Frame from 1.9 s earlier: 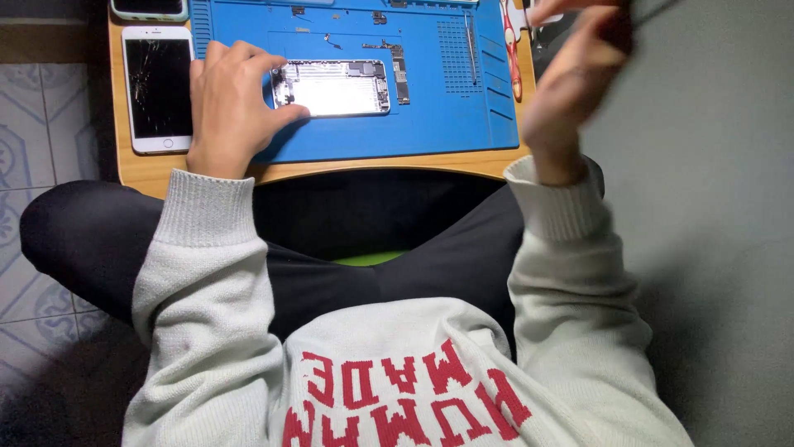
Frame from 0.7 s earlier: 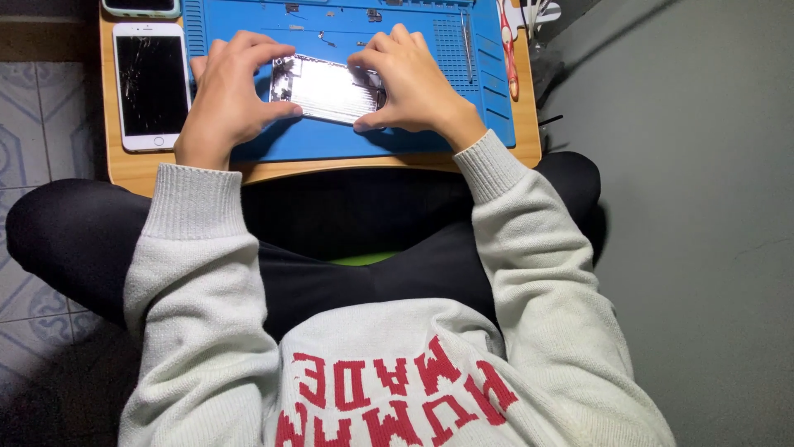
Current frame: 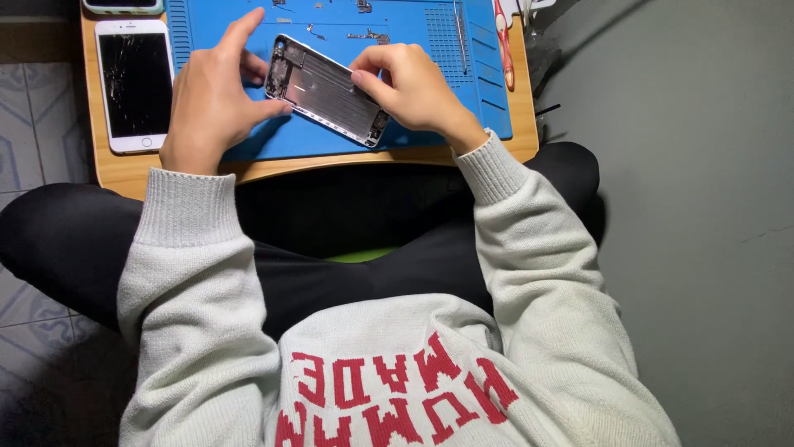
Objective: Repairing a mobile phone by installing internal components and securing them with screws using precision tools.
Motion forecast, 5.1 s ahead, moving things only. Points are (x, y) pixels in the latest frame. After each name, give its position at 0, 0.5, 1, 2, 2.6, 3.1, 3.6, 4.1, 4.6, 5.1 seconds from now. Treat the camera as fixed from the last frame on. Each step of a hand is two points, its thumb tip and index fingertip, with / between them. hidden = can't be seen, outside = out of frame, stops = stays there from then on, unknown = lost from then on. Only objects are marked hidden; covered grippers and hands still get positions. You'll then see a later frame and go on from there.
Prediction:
silver phone rear housing: (328, 91) (330, 71) (329, 81) (334, 93) (339, 95) stops
curved metal tweezers: (462, 37) (462, 37) (462, 37) (462, 37) (462, 37) (462, 37) (462, 37) (457, 41) (457, 22) (460, 19)
left hand: (283, 108)/(260, 9) (281, 62)/(268, 11) (290, 55)/(283, 13) (299, 68)/(303, 68) (337, 66)/(324, 43) (341, 71)/(326, 38) (343, 67)/(331, 39) stops
right hand: (356, 76)/(353, 79) (368, 78)/(360, 75) (361, 96)/(367, 100) (363, 101)/(376, 106) (375, 101)/(382, 94) (456, 9)/(470, 4) (461, 15)/(480, 21) (453, 15)/(468, 25) (461, 25)/(470, 39) (465, 25)/(473, 38)

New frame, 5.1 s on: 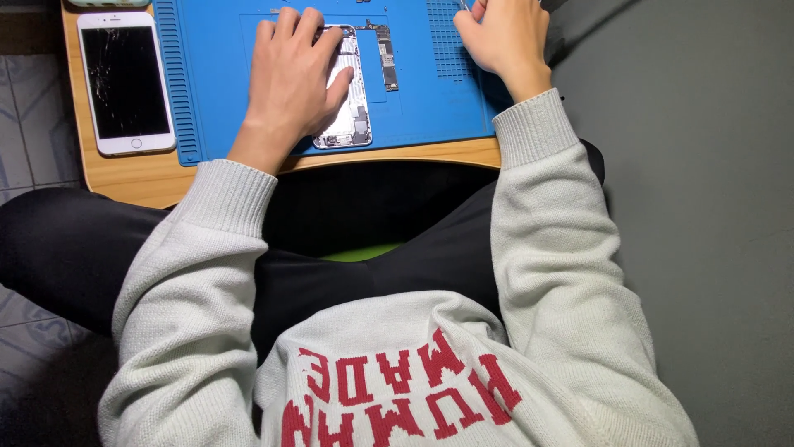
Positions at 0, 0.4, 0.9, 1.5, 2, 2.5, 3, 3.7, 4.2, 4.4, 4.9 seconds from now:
curved metal tweezers: (466, 9) outside outside outside outside outside outside outside outside outside outside
left hand: (348, 61)/(332, 32) (344, 61)/(329, 30) (347, 69)/(322, 14) (348, 68)/(320, 16) (347, 68)/(320, 17) (333, 67)/(309, 21) (335, 69)/(312, 21) (335, 68)/(312, 22) (335, 68)/(313, 23) (335, 69)/(313, 22) (310, 3)/(319, 11)
right hand: (471, 15)/(478, 28) outside outside outside outside outside outside outside outside outside (363, 4)/(347, 3)

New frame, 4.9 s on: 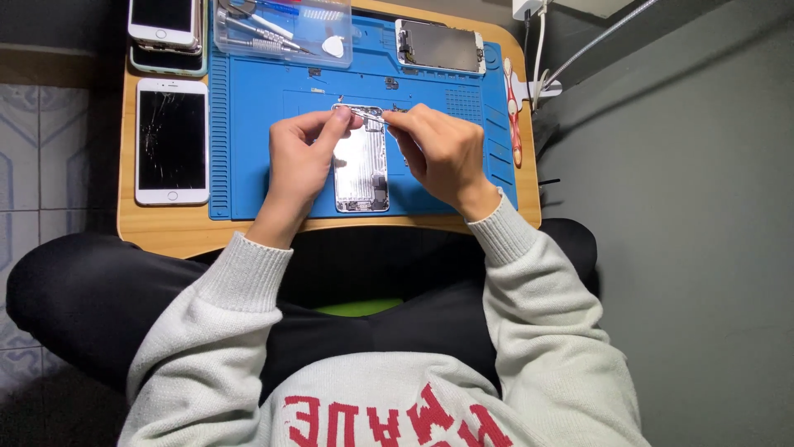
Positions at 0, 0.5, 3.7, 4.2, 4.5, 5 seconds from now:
curved metal tweezers: (385, 120) (490, 89) (479, 99) stops
small metal bracket: (354, 112) (347, 113) (343, 92) (348, 94) (350, 96) (368, 98)
left hand: (350, 111)/(355, 114) (341, 117)/(351, 119) (333, 98)/(345, 98) (338, 98)/(349, 100) (343, 101)/(353, 100) (363, 103)/(369, 99)
right hand: (396, 120)/(383, 118) (487, 92)/(489, 89) unknown

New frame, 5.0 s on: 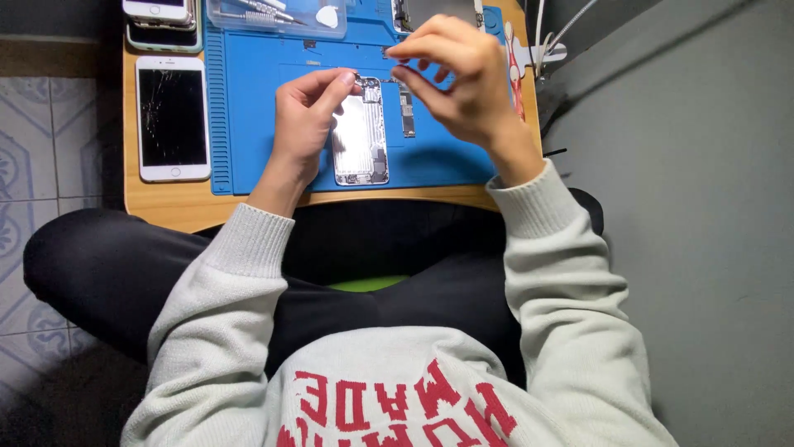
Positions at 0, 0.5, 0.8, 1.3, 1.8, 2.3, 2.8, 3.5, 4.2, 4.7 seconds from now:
left hand: (350, 81)/(357, 77) (340, 68)/(352, 70) (343, 73)/(351, 76) (331, 91)/(331, 78) (348, 100)/(347, 83) (348, 96)/(346, 80) stops
right hand: (397, 70)/(394, 58) (357, 67)/(352, 61) (353, 65)/(351, 64) (365, 65)/(364, 63) (365, 74)/(361, 73) (364, 72)/(362, 71) (368, 80)/(363, 77) stops

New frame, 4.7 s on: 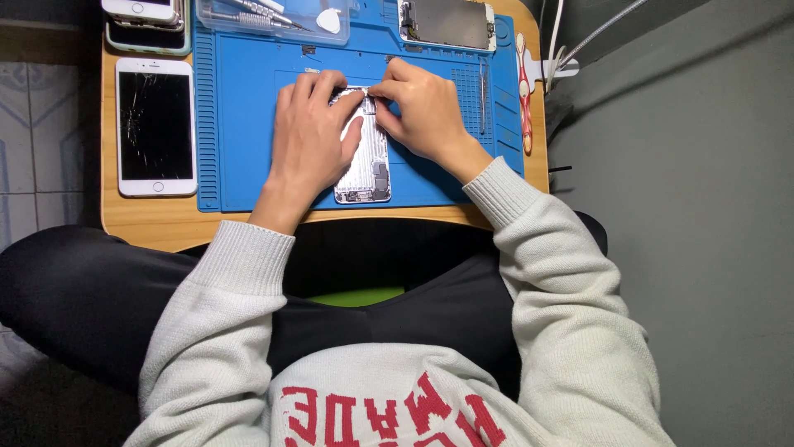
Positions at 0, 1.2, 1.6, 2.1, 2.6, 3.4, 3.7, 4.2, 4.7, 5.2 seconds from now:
curved metal tweezers: (483, 97) (483, 97) (483, 97) (483, 97) (483, 97) (483, 97) (483, 97) (473, 96) (437, 63) (384, 71)
right hand: (380, 103)/(373, 95) (378, 102)/(372, 95) (378, 103)/(371, 95) (378, 103)/(371, 95) (378, 102)/(372, 96) (505, 85)/(502, 79) (490, 93)/(491, 82) (476, 90)/(475, 88) (426, 61)/(426, 33) (370, 72)/(370, 65)

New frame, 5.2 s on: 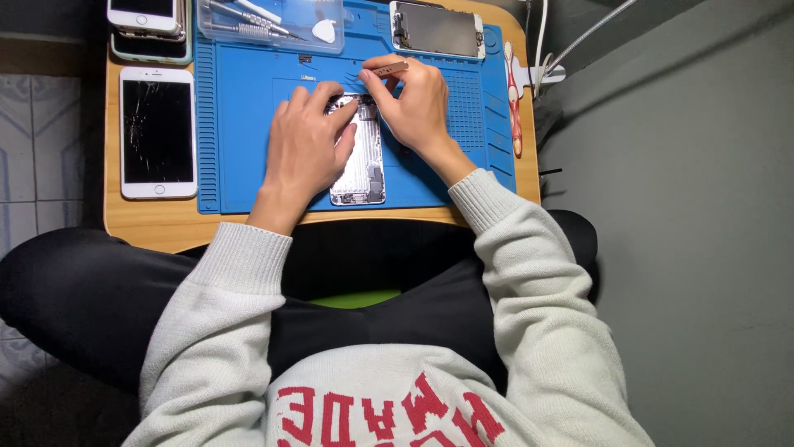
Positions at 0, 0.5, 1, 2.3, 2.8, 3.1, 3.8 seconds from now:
curved metal tweezers: (377, 72) (378, 74) (383, 76) (479, 59) (451, 100) (438, 115) (435, 123)
small metal bracket: (357, 101) (355, 105) (342, 105) (355, 107) (374, 119) stops
left hand: (349, 123)/(352, 107) (350, 124)/(350, 111) (340, 110)/(335, 99) (353, 113)/(353, 109) (370, 128)/(369, 118) (368, 123)/(364, 114) (370, 127)/(363, 122)
right hand: (365, 74)/(365, 68) (365, 73)/(364, 68) (366, 77)/(364, 70) (440, 64)/(446, 55) (415, 106)/(414, 102) (397, 125)/(405, 111) (393, 134)/(392, 119)

